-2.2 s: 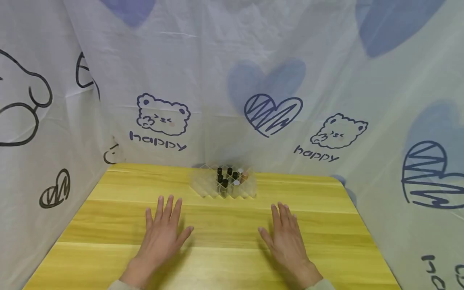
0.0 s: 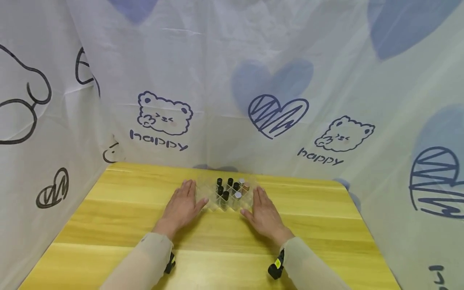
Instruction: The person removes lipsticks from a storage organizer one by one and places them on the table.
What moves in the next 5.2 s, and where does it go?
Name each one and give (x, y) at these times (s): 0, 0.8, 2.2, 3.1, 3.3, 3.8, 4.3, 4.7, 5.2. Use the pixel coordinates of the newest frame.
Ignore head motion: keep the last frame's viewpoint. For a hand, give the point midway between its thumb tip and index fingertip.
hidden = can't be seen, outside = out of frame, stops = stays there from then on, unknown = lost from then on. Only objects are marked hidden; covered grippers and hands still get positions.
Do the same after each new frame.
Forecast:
clear plastic grid organizer: (225, 196) (226, 211) (226, 232) stops
orange lipstick with pink top: (245, 188) (247, 205) (252, 228) stops
gold and pink lipstick with silver top: (241, 183) (243, 199) (247, 221) stops
metallic lipstick with silver top: (238, 197) (239, 216) (242, 241) stops
black lipstick: (236, 187) (238, 203) (240, 226) stops
left hand: (201, 187) (198, 205) (192, 219) (194, 215) (194, 215) unknown
right hand: (246, 196) (250, 216) (256, 244) (255, 242) (256, 242) (258, 236) (258, 219) (255, 218) (252, 220)

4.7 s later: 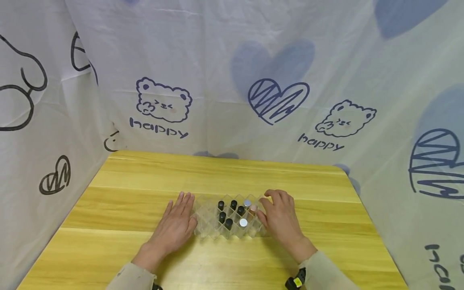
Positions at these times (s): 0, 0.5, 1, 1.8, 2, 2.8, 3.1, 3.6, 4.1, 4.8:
orange lipstick with pink top: (252, 211) (252, 211) (253, 210) (253, 209) (252, 208) (256, 201) (263, 191) (276, 186) (271, 191) (270, 191)
right hand: (255, 204) (252, 206) (253, 207) (253, 204) (253, 204) (259, 196) (266, 185) (277, 181) (273, 185) (272, 185)

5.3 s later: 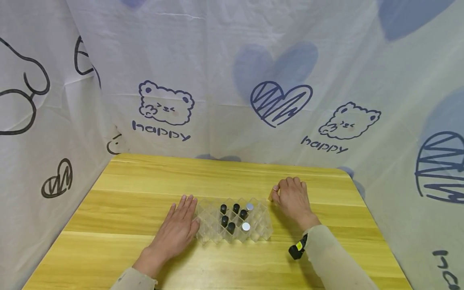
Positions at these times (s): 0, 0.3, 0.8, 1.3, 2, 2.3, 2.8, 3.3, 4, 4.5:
right hand: (274, 188) (274, 188) (275, 186) (272, 189) (261, 201) (260, 201) (252, 202) (248, 203) (247, 205) (248, 200)

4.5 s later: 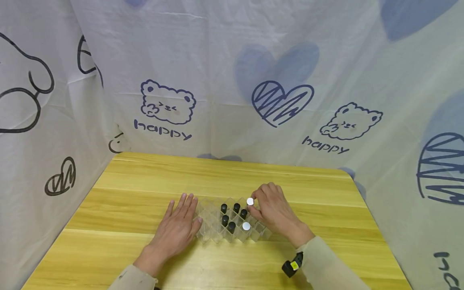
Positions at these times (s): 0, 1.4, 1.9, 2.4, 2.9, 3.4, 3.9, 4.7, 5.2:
gold and pink lipstick with silver top: (250, 204) (283, 193) stops
right hand: (249, 200) (282, 188) (284, 186) (283, 187) (281, 188) (281, 188) (281, 187) (264, 199) (247, 219)

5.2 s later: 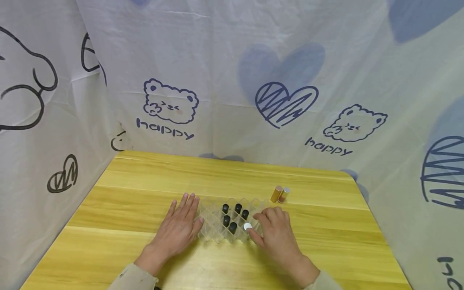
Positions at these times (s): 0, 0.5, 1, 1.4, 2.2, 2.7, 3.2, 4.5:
metallic lipstick with silver top: (247, 228) (247, 228) (247, 227) (249, 227) (256, 218) (272, 206) (290, 198) (291, 195)
right hand: (249, 220) (246, 222) (247, 223) (248, 222) (257, 212) (272, 202) (288, 195) (292, 190)

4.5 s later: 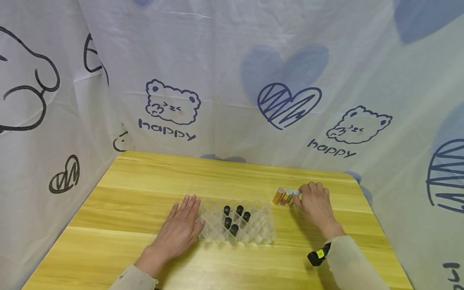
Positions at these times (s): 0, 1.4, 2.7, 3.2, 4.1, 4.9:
right hand: (294, 192) (293, 190) (253, 207) (246, 212) (246, 211) (248, 206)

